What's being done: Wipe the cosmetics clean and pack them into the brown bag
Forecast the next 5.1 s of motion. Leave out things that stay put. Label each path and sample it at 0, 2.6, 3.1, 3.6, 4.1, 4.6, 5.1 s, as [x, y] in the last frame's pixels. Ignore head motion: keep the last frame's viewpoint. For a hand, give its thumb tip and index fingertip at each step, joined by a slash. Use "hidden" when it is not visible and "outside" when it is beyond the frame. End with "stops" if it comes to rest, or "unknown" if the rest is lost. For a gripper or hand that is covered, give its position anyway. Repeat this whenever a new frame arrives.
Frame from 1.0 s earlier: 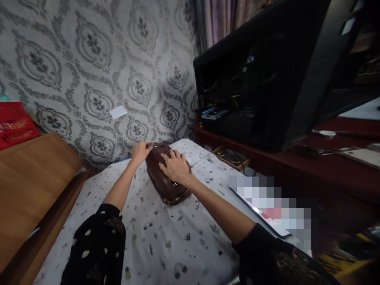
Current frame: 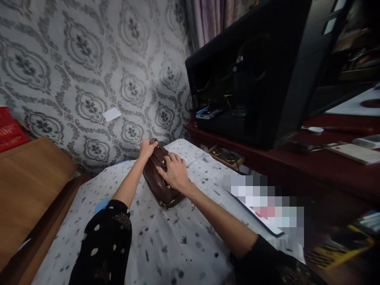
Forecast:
right hand: [159, 166]/[164, 160] [162, 170]/[163, 160] [163, 173]/[167, 161] stops

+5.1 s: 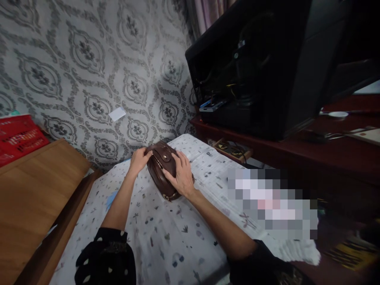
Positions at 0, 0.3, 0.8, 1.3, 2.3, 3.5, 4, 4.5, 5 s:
right hand: [164, 169]/[171, 154] [184, 160]/[180, 150] [182, 157]/[178, 154] [170, 154]/[167, 148] [176, 162]/[179, 154] [168, 175]/[185, 156] [177, 168]/[183, 156] [175, 167]/[184, 156] [180, 165]/[182, 157]

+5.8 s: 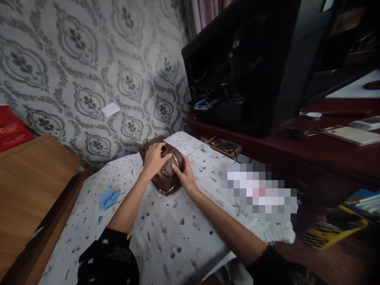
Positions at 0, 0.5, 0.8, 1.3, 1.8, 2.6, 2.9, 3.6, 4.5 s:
left hand: [168, 153]/[166, 144] [162, 140]/[162, 147] [163, 139]/[163, 148] [149, 150]/[146, 153] [149, 152]/[148, 157] [162, 149]/[161, 144] [165, 143]/[163, 146] [164, 148]/[163, 148] [154, 160]/[156, 162]
right hand: [173, 164]/[179, 153] [172, 163]/[179, 153] [172, 164]/[179, 154] [171, 165]/[179, 153] [163, 171]/[179, 153] [166, 169]/[180, 153] [173, 164]/[179, 153] [170, 166]/[179, 152] [166, 171]/[180, 152]

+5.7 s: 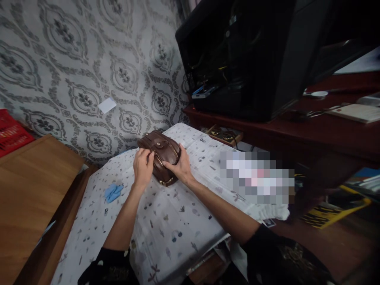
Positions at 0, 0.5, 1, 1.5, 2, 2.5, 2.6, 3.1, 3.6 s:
left hand: [153, 152]/[154, 159] [159, 160]/[160, 163] [167, 150]/[166, 142] [169, 140]/[168, 146] [163, 147]/[162, 146] [159, 159]/[158, 165] [160, 161]/[160, 167] [165, 167]/[166, 172] [162, 156]/[162, 152]
right hand: [162, 162]/[179, 143] [164, 161]/[178, 143] [174, 154]/[176, 143] [171, 155]/[179, 143] [168, 159]/[178, 142] [165, 162]/[178, 143] stops

